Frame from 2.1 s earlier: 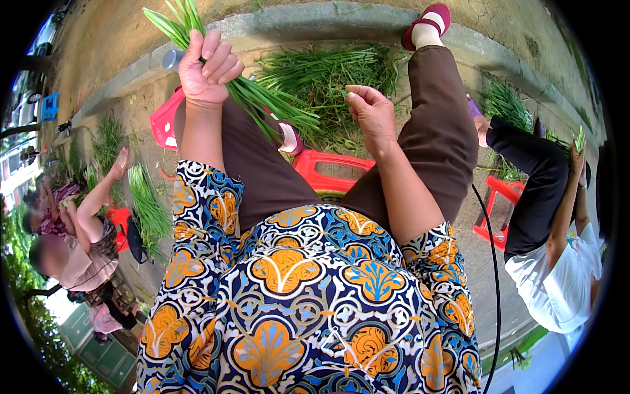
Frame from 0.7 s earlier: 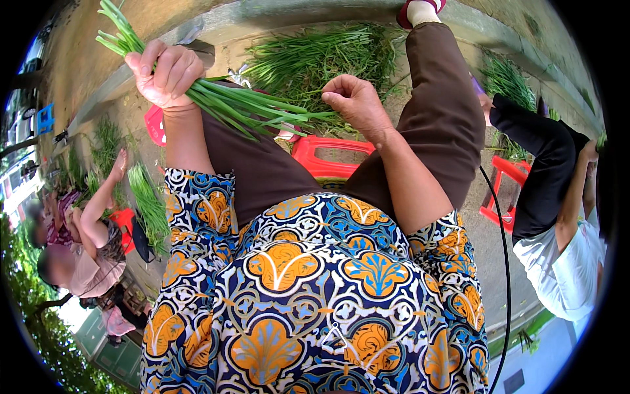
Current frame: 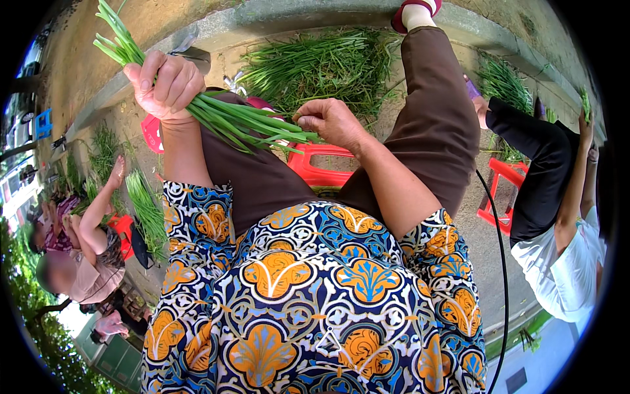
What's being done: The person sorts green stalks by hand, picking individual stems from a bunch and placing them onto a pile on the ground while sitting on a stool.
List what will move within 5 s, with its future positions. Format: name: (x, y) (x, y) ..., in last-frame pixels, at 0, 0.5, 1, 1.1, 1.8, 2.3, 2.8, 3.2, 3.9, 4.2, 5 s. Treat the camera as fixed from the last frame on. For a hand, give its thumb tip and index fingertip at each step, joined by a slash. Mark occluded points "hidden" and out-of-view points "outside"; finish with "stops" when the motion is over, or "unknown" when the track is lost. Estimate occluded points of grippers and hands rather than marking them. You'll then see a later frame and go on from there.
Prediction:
bunch of green chive stalks: (200, 102) (195, 105) (209, 79) (208, 72) (212, 66) (221, 86) (208, 93) (204, 98) (204, 103) stops
left hand: (126, 69)/(142, 90) (126, 72)/(145, 89) (174, 34)/(190, 53) (166, 35)/(187, 50) (135, 49)/(162, 59) (178, 31)/(191, 62) (177, 41)/(188, 74) (151, 56)/(168, 82) unknown
right hand: (301, 124)/(296, 116) (315, 110)/(315, 112) (326, 102)/(325, 106) (328, 98)/(326, 103) (330, 91)/(328, 95) (336, 95)/(333, 98) (350, 89)/(347, 90) (341, 88)/(337, 87) (328, 110)/(318, 97) (311, 120)/(297, 94) (314, 109)/(314, 111)

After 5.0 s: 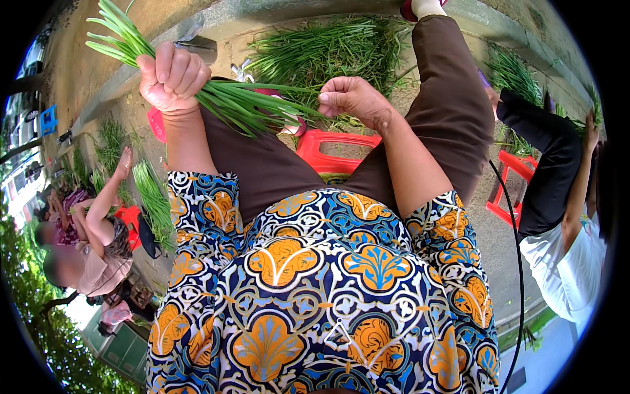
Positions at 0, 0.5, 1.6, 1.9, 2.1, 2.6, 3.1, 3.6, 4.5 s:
bunch of green chive stalks: (205, 91) (207, 87) (203, 87) (207, 88) (209, 86) (210, 85) (222, 74) (220, 64) (228, 49)
left hand: (135, 60)/(158, 80) (145, 52)/(166, 76) (134, 58)/(157, 79) (139, 56)/(162, 78) (141, 52)/(164, 75) (144, 48)/(166, 75) (190, 21)/(197, 47) (156, 31)/(165, 44) (158, 55)/(168, 51)
right hand: (320, 95)/(321, 97) (329, 79)/(328, 82) (354, 81)/(351, 61) (323, 92)/(314, 84) (311, 106)/(300, 93) (309, 103)/(307, 102) (330, 86)/(327, 89) (337, 81)/(335, 76) (345, 71)/(343, 69)

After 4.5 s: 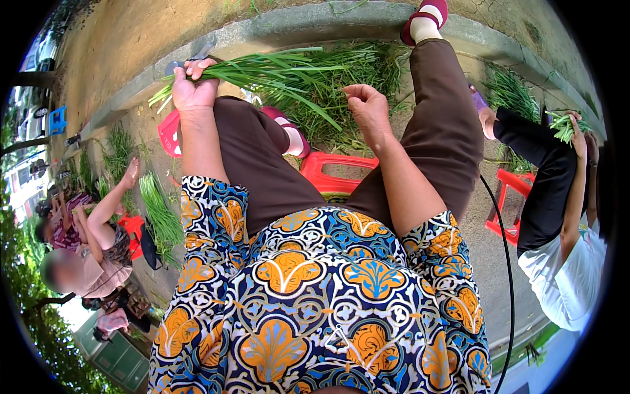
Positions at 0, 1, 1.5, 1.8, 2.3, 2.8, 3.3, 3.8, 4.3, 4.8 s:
left hand: (174, 70)/(185, 68) (179, 63)/(192, 65) (180, 62)/(193, 64) (181, 62)/(194, 64) (175, 66)/(188, 68) (182, 58)/(194, 63) (191, 50)/(204, 58) (192, 48)/(205, 56) (194, 52)/(208, 57) (186, 56)/(200, 59)
right hand: (347, 96)/(345, 93) (343, 94)/(341, 90) (337, 112)/(337, 112) (343, 108)/(343, 113) (350, 102)/(345, 96) (348, 98)/(346, 90) (328, 120)/(328, 118) (325, 123)/(323, 126) (330, 120)/(331, 125) (344, 104)/(342, 105)

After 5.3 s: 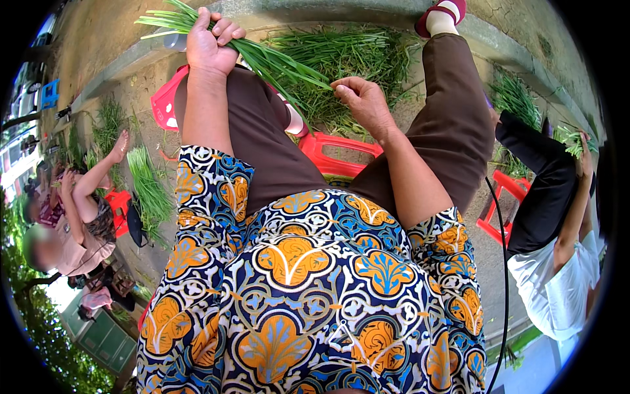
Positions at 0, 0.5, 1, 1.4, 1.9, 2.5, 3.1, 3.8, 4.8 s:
left hand: (203, 9)/(216, 17) (218, 1)/(229, 12) (221, 1)/(233, 11) (222, 1)/(235, 12) (187, 26)/(197, 25) (185, 28)/(194, 26) (200, 16)/(211, 20) (202, 15)/(212, 20) (195, 16)/(205, 21)
right hand: (338, 89)/(334, 87) (334, 94)/(332, 91) (333, 95)/(334, 101) (345, 89)/(347, 93) (344, 87)/(343, 84) (374, 65)/(375, 65) (367, 65)/(366, 60) (363, 75)/(359, 77) (371, 70)/(369, 66)

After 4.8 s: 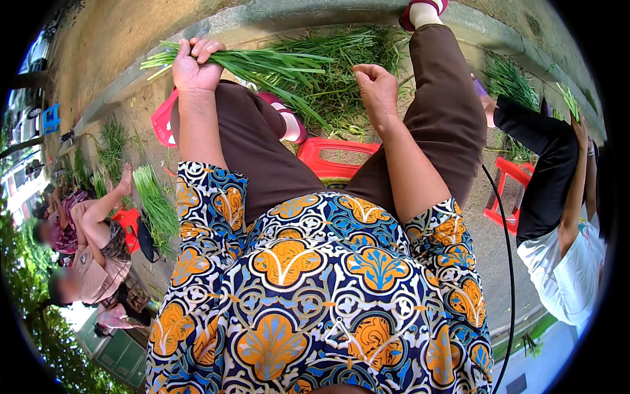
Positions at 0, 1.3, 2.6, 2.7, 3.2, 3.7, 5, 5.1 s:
bunch of green chive stalks: (236, 62) (237, 61) (249, 62) (246, 61) (231, 94) (240, 76) (232, 76) (233, 79)
left hand: (182, 39)/(192, 43) (187, 35)/(201, 40) (208, 33)/(224, 39) (200, 27)/(219, 35) (166, 46)/(175, 61) (160, 58)/(163, 67) (158, 61)/(162, 69) (157, 63)/(162, 70)
right hand: (358, 72)/(356, 68) (337, 83)/(337, 82) (348, 65)/(346, 59) (346, 64)/(345, 55) (351, 53)/(341, 52) (357, 49)/(346, 48) (328, 71)/(322, 76) (329, 71)/(324, 74)

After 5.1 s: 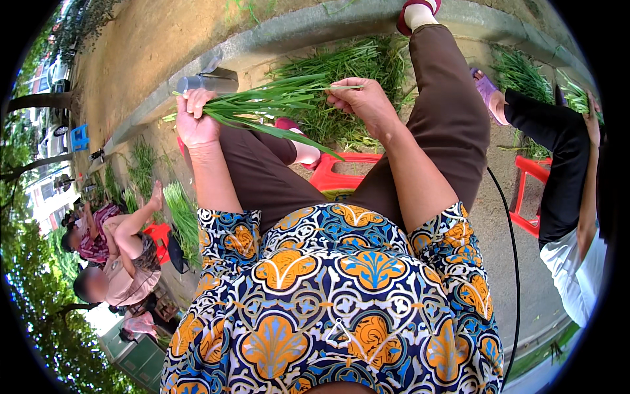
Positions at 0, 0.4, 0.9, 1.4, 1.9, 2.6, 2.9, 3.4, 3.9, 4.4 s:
bunch of green chive stalks: (248, 102) (238, 117) (215, 134) (216, 132) (217, 137) (216, 140) (222, 130) (231, 112) (233, 106) (235, 101)
left hand: (179, 92)/(183, 99) (172, 98)/(183, 108) (169, 109)/(187, 122) (170, 104)/(185, 116) (152, 119)/(173, 131) (150, 124)/(170, 134) (160, 107)/(173, 120) (161, 104)/(172, 108) (164, 105)/(173, 104) (165, 106)/(172, 103)
right hand: (332, 89)/(328, 91) (338, 86)/(339, 89) (336, 88)/(339, 93) (357, 78)/(356, 84) (336, 89)/(339, 96) (337, 112)/(326, 100) (335, 109)/(330, 101) (335, 107)/(332, 103) (334, 100)/(333, 98) (334, 103)/(329, 98)

